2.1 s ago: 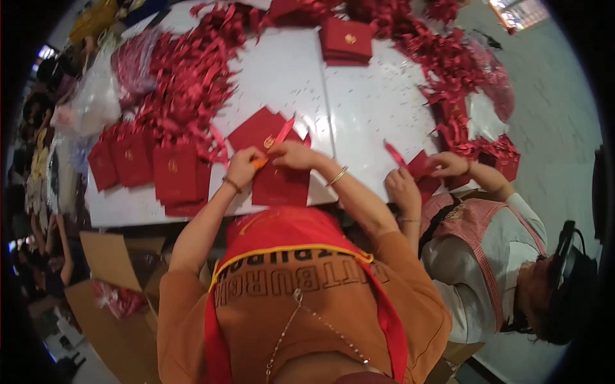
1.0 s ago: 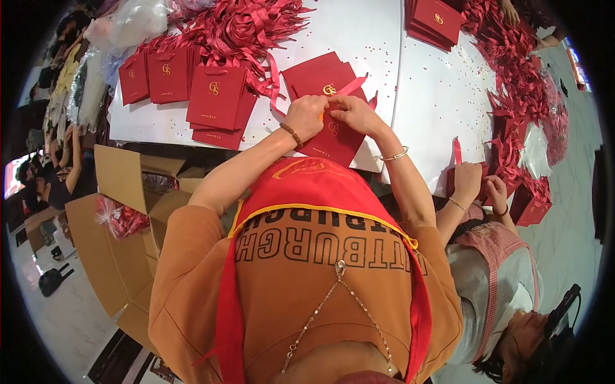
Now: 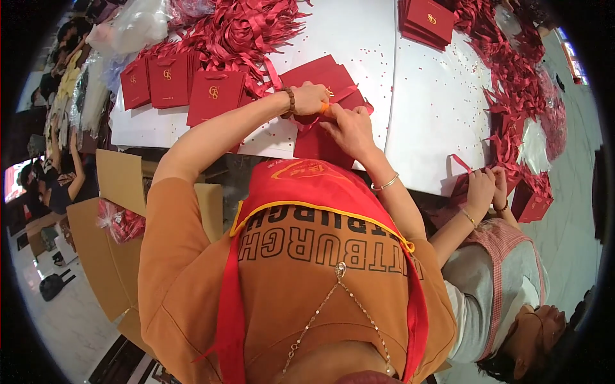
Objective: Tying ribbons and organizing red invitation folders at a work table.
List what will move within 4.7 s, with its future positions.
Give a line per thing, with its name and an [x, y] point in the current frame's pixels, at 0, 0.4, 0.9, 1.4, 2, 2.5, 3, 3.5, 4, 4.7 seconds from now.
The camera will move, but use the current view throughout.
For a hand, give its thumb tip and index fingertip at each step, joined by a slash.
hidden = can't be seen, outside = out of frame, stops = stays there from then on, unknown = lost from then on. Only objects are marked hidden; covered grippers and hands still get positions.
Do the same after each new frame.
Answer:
red paper gift bag with gold logo: [325, 140] [330, 135] [329, 133] [335, 137] [334, 139] [334, 140] [329, 141] [328, 139] [323, 141] [293, 120]
red satin ribbon: [288, 106] [294, 111] [306, 114] [314, 120] [304, 122] [308, 125] [321, 131] [327, 132] [328, 113] [309, 86]
left hand: [327, 110]/[318, 109] [291, 66]/[276, 68] [326, 86]/[324, 84] [344, 110]/[347, 106] [343, 116]/[346, 114] [342, 121]/[346, 114] [346, 114]/[342, 111] [345, 95]/[342, 100] [337, 60]/[340, 65] [286, 96]/[289, 76]
right hand: [323, 125]/[328, 117] [333, 116]/[337, 106] [342, 124]/[348, 108] [358, 128]/[360, 121] [354, 125]/[355, 115] [354, 126]/[356, 118] [354, 127]/[354, 117] [350, 127]/[352, 119] [352, 131]/[353, 121] [328, 99]/[336, 89]

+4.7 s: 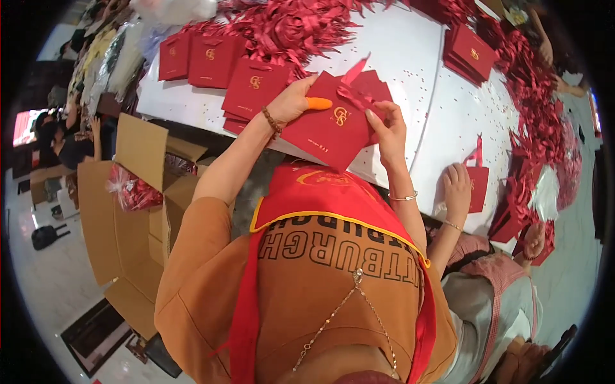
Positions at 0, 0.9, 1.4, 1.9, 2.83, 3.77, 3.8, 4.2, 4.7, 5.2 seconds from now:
red paper gift bag with gold logo: [332, 127] [257, 79] stops
red paper gift bag with gold logo: [373, 91] [362, 122] [366, 134] [364, 155] [364, 152] [361, 150] [361, 151] [358, 148] [369, 153] [363, 147]
red satin ribbon: [356, 98] [266, 56] stops
red satin ribbon: hidden hidden hidden [326, 91] [327, 89] [323, 75] [323, 76] [325, 81] [350, 124] [353, 114]
left hand: [331, 102]/[335, 83] [324, 71]/[330, 67] [326, 63]/[326, 59] [357, 130]/[357, 128] [357, 125]/[354, 126] [361, 123]/[359, 118] [359, 120]/[357, 116] [364, 118]/[361, 121] [323, 140]/[348, 104] [332, 71]/[348, 72]
right hand: [369, 113]/[378, 105] [366, 110]/[370, 93] [363, 131]/[375, 107] [365, 138]/[378, 123] [365, 130]/[366, 119] [364, 136]/[370, 128] [364, 136]/[370, 130] [356, 140]/[360, 134] [379, 132]/[386, 128] [366, 127]/[372, 121]

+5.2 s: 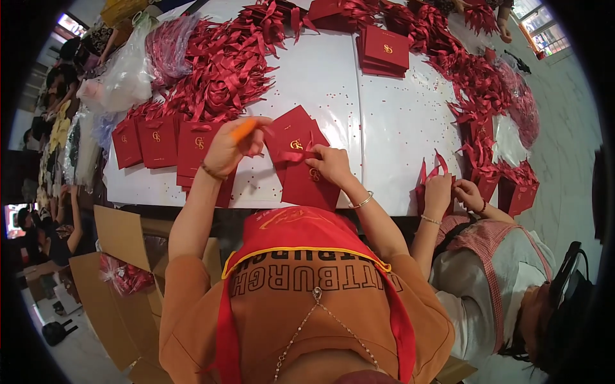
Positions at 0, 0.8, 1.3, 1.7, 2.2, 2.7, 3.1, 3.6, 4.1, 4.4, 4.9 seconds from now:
red paper gift bag with gold logo: [311, 180] [308, 181] [313, 185] [312, 185] [311, 188] [308, 191] [300, 186] [300, 187] [295, 180] [316, 179] [303, 172]
red satin ribbon: [288, 156] [290, 158] [272, 170] [275, 171] [277, 170] [279, 171] [289, 194] [295, 176] [317, 161] [320, 138] [308, 133]
left hand: [253, 128]/[268, 123] [304, 143]/[301, 142] [312, 166]/[314, 163] [316, 164]/[316, 161] [317, 168]/[321, 158] [322, 166]/[319, 160] [311, 163]/[308, 165] [312, 141]/[310, 144] [295, 119]/[303, 118] [309, 145]/[311, 144] [258, 105]/[258, 102]
right hand: [308, 161]/[312, 154] [325, 166]/[328, 157] [326, 169]/[326, 162] [324, 167]/[326, 159] [326, 170]/[327, 162] [327, 173]/[327, 165] [322, 173]/[318, 165] [321, 173]/[321, 166] [329, 178]/[330, 172] [338, 154]/[336, 146] [314, 160]/[314, 150]

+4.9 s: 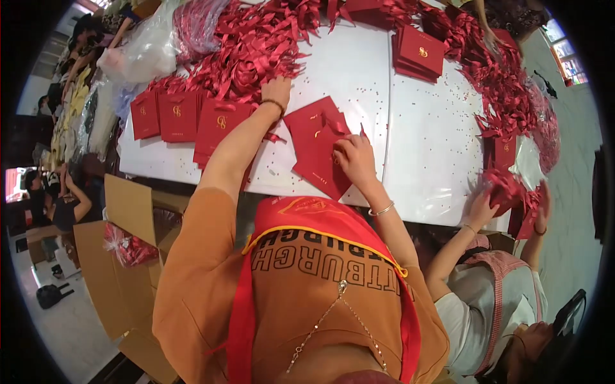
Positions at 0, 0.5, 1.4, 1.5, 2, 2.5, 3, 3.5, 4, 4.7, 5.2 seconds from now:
red paper gift bag with gold logo: [325, 163] [323, 167] [322, 174] [321, 174] [321, 174] [321, 175] [325, 176] [322, 176] [317, 176] [314, 182] [320, 176]
red satin ribbon: [335, 125] [320, 122] [315, 128] [314, 128] [314, 129] [314, 131] [314, 130] [312, 130] [317, 132] [325, 137] [333, 128]
red satin ribbon: hidden [274, 123] [282, 125] [282, 125] [281, 126] [281, 129] [282, 132] [282, 133] [288, 164] [293, 161] [297, 152]
left hand: [286, 90]/[286, 87] [307, 142]/[308, 140] [306, 147]/[308, 143] [306, 148]/[309, 146] [309, 146]/[310, 145] [311, 148]/[310, 146] [319, 155]/[317, 150] [316, 152]/[318, 147] [312, 145]/[309, 145] [322, 126]/[315, 131] [286, 117]/[282, 114]
right hand: [338, 153]/[339, 142] [324, 145]/[325, 133] [319, 152]/[319, 140] [319, 152]/[318, 140] [319, 152]/[318, 139] [319, 154]/[317, 144] [321, 156]/[317, 146] [320, 157]/[317, 149] [315, 160]/[320, 153] [312, 167]/[315, 160] [321, 155]/[327, 146]

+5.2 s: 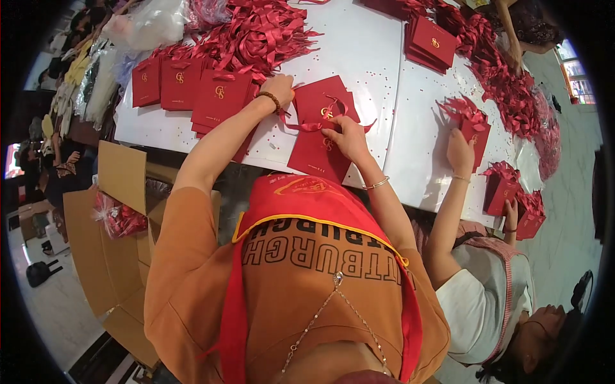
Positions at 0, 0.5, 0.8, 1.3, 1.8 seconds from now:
red satin ribbon: [301, 126] [301, 131] [314, 121] [294, 130] [296, 130]
left hand: [292, 90]/[288, 87] [327, 120]/[328, 120] [331, 113]/[335, 110] [338, 136]/[340, 132] [335, 137]/[335, 134]
right hand: [325, 130]/[332, 122] [340, 140]/[346, 127] [345, 142]/[353, 133] stops

